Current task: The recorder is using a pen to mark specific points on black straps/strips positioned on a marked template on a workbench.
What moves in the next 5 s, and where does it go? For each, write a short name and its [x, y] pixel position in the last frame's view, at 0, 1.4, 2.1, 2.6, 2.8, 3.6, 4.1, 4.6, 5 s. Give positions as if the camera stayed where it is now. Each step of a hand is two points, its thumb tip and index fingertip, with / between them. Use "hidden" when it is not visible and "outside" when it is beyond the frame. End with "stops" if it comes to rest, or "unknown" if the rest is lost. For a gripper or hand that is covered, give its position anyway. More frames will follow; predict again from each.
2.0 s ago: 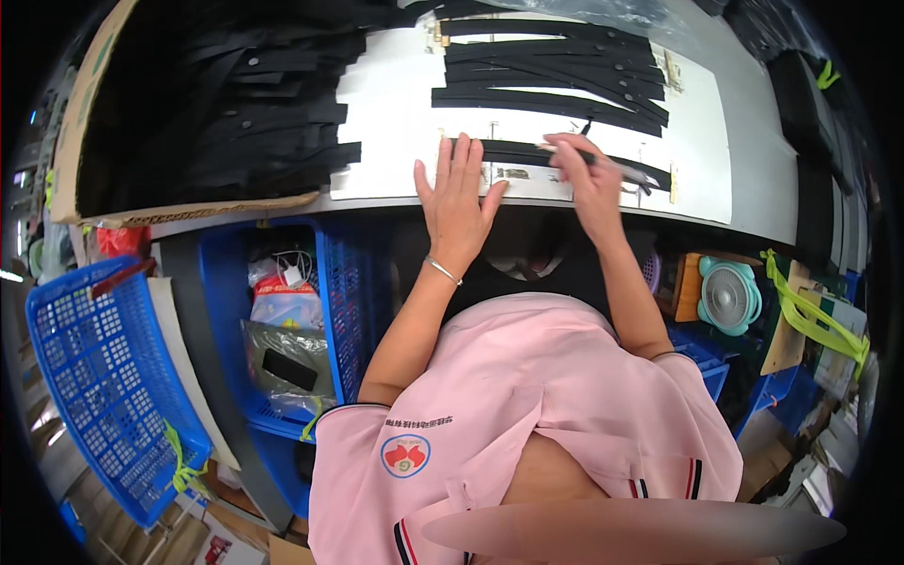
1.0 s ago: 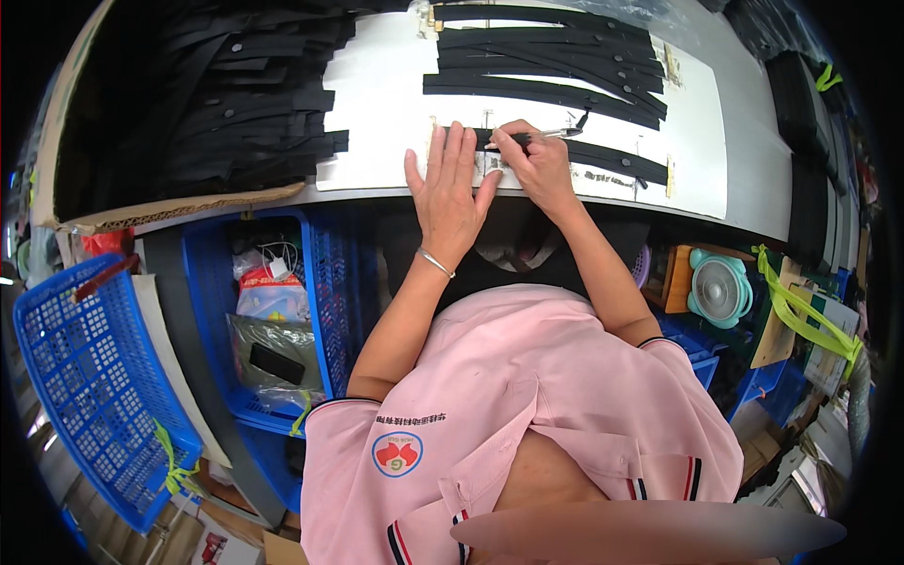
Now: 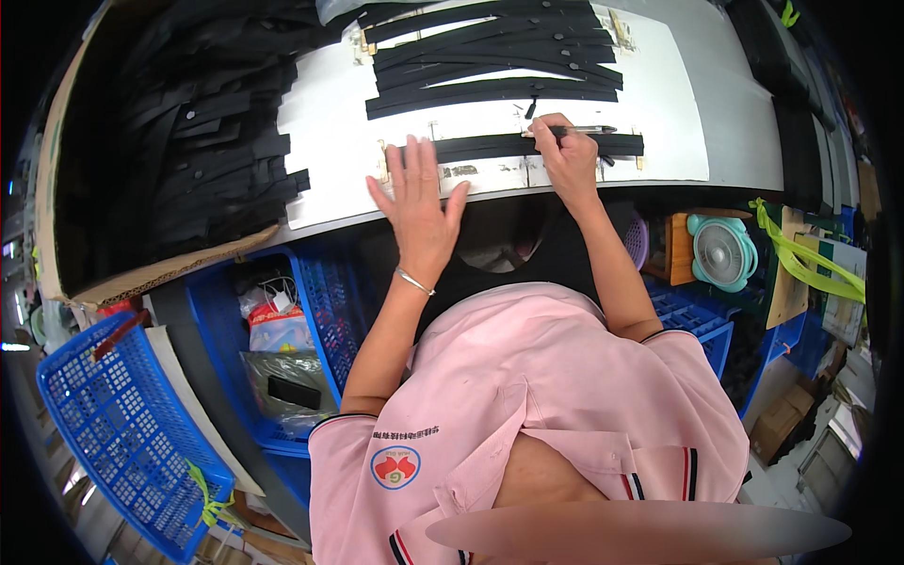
marking pen with black grip: [568, 131] [627, 187] [626, 134] [626, 134] [619, 132] [644, 148] [644, 144] [551, 145] [328, 163]
black zipper strip: [514, 144] [504, 144] [488, 148] [490, 146] [489, 144] [509, 91] [568, 74] stops
left hand: [461, 185]/[428, 143] [511, 184]/[506, 150] [579, 151]/[580, 143] [578, 148]/[580, 144] [577, 148]/[577, 144] [403, 84]/[391, 59] [256, 135]/[208, 153] [315, 171]/[256, 173] [308, 184]/[267, 176]
right hand: [536, 124]/[536, 133] [609, 162]/[607, 157] [598, 123]/[595, 134] [598, 126]/[596, 135] [594, 128]/[592, 139] [615, 132]/[606, 136] [619, 130]/[609, 135] [517, 123]/[508, 108] [310, 164]/[291, 152]

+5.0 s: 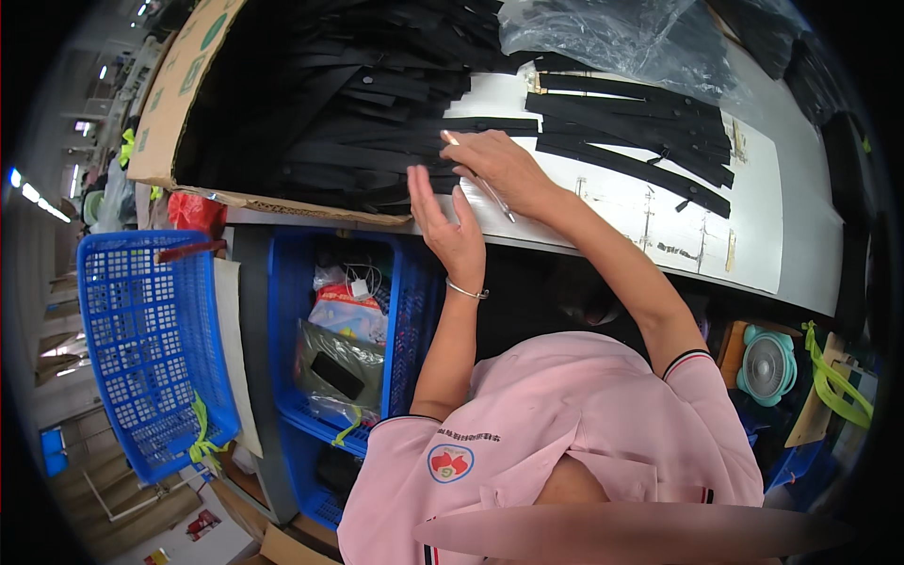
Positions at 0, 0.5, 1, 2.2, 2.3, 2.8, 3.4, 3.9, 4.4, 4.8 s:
marking pen with black grip: [482, 179] [644, 221] [678, 225] [613, 247] [661, 247] [681, 266] [694, 290] [700, 314] [696, 309] [680, 291]
black zipper strip: hidden hidden [441, 203] [526, 212] [564, 209] [617, 203] [633, 216] [633, 214] [601, 190] [421, 265]
left hand: [456, 190]/[422, 167] [341, 118]/[325, 113] [402, 133]/[378, 128] [487, 206]/[483, 187] [512, 210]/[508, 188] [586, 232]/[593, 211] [588, 243]/[595, 215] [660, 230]/[670, 212] [597, 235]/[602, 210] [436, 302]/[440, 273]
right hand: [464, 173]/[452, 156] [622, 202]/[625, 183] [671, 205]/[680, 186] [589, 224]/[588, 213] [639, 224]/[638, 212] [689, 244]/[697, 232] [698, 268]/[707, 254] [705, 286]/[713, 277] [704, 277]/[709, 268] [687, 261]/[686, 250]

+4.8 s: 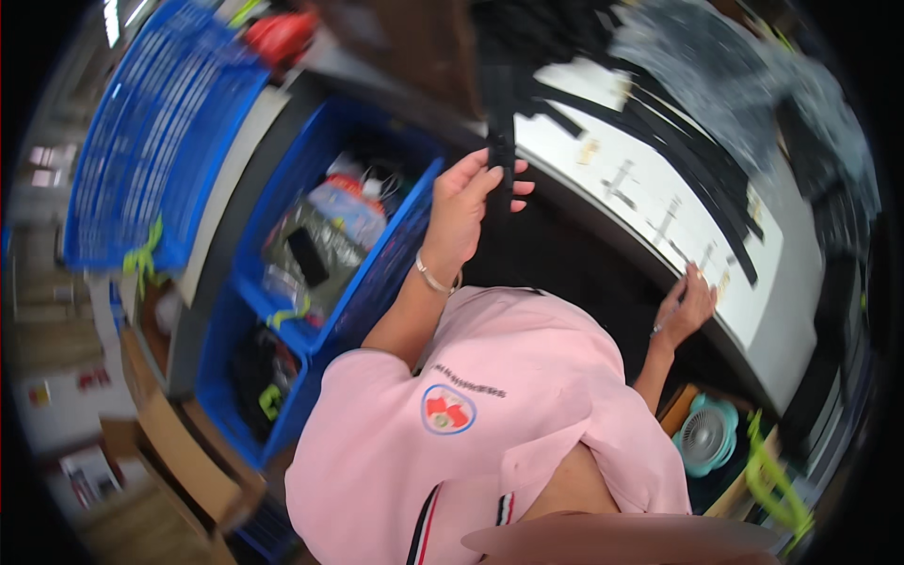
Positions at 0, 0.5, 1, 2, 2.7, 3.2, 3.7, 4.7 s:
marking pen with black grip: [674, 299] [681, 275] [674, 286] [677, 304] [679, 302] [688, 319] [694, 274] [654, 202]
black zipper strip: [500, 134] [225, 272] hidden hidden hidden hidden hidden hidden
black zipper strip: [582, 103] [582, 103] [582, 103] [612, 124] [652, 216] [654, 224] [654, 218] hidden
left hand: [497, 169]/[508, 153] [238, 285]/[235, 276] [306, 255]/[302, 249] [604, 130]/[609, 125] [644, 249]/[661, 217] [600, 217]/[609, 178] [600, 214]/[614, 179] unknown
right hand: [687, 277]/[691, 265] [686, 244]/[688, 233] [684, 262]/[684, 247] [684, 289]/[692, 274] [675, 284]/[697, 275] [689, 297]/[705, 289] [686, 244]/[690, 232] [630, 184]/[629, 185]

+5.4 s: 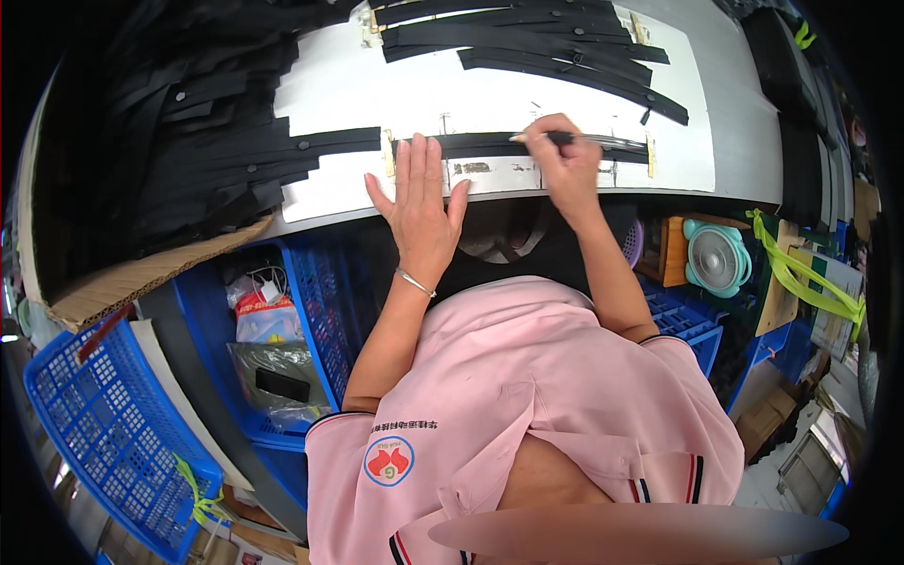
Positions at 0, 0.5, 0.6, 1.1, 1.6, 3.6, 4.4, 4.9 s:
marking pen with black grip: [568, 138] [584, 135] [583, 136] [576, 142] [665, 156] [659, 164] [629, 152] [610, 195]
black zipper strip: [520, 144] [524, 145] [524, 145] [519, 145] [519, 143] [522, 93] stops
black zipper strip: [304, 144] [304, 144] [304, 144] [304, 144] [304, 144] [304, 144] [416, 150] [514, 142]
left hand: [462, 184]/[434, 141] [480, 184]/[448, 136] [511, 188]/[492, 135] [528, 192]/[525, 150] [521, 189]/[520, 149] [508, 119]/[515, 86] [501, 138]/[498, 125] [509, 172]/[506, 134]
right hand: [529, 134]/[527, 136] [550, 133]/[553, 142] [548, 132]/[552, 141] [545, 143]/[546, 144] [628, 140]/[623, 144] [632, 138]/[630, 126] [615, 133]/[612, 115] [603, 168]/[617, 145]

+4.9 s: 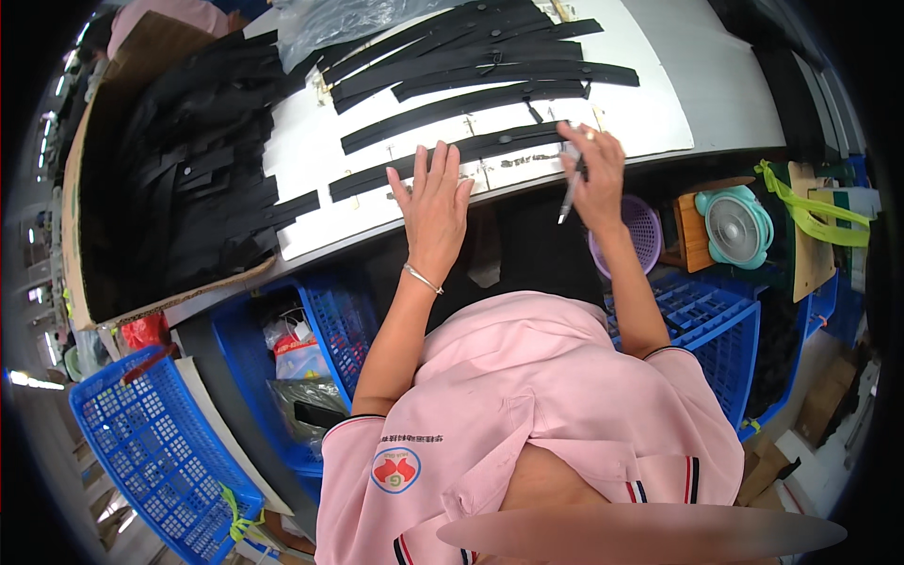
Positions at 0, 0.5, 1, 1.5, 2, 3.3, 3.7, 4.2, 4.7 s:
marking pen with black grip: [573, 181] [605, 175] [450, 136] [440, 143] [433, 146] [517, 119] [503, 121] [601, 108] [588, 111]
black zipper strip: [446, 154] [468, 150] [468, 150] [461, 152] [466, 151] [468, 150] stops
left hand: [467, 184]/[454, 150] [415, 200]/[390, 172] [422, 200]/[395, 171] [425, 199]/[396, 172] [423, 199]/[396, 172] [469, 156]/[465, 149] [470, 157]/[465, 150] [474, 159]/[471, 149] [544, 141]/[543, 134]
right hand: [561, 156]/[564, 128] [596, 144]/[595, 122] [414, 148]/[415, 151] [407, 155]/[413, 155] [407, 162]/[414, 169] [482, 122]/[487, 130] [478, 132]/[484, 139] [570, 103]/[564, 117] [561, 106]/[560, 115]

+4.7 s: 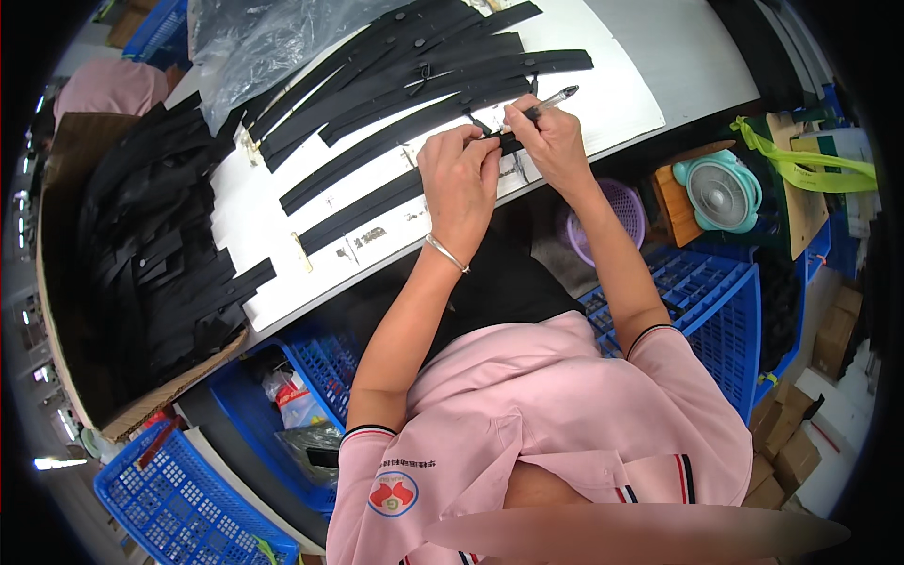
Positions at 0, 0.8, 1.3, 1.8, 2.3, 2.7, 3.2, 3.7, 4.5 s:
marking pen with black grip: [540, 109] [561, 118] [569, 110] [567, 105] [563, 116] [479, 207] [576, 177] stops
black zipper strip: [401, 133] [401, 133] [355, 93] hidden hidden hidden hidden hidden hidden
black zipper strip: [421, 179] [416, 177] [368, 92] stops
black zipper strip: [226, 297] [226, 297] [226, 297] [224, 296] [272, 210] [318, 194] [388, 169] [393, 196] [394, 200]
left hand: [496, 153]/[494, 146] [493, 144]/[479, 99] [435, 60]/[409, 30] [296, 264]/[262, 253] [420, 173]/[359, 152] [411, 194]/[377, 152] [367, 191]/[324, 164] [391, 252]/[343, 219] [388, 260]/[342, 232]
right hand: [508, 110]/[509, 120] [526, 121]/[525, 137] [537, 110]/[532, 124] [531, 107]/[527, 121] [519, 113]/[515, 113] [462, 177]/[443, 147] [557, 149]/[545, 127] [569, 146]/[554, 129] [563, 151]/[559, 128]

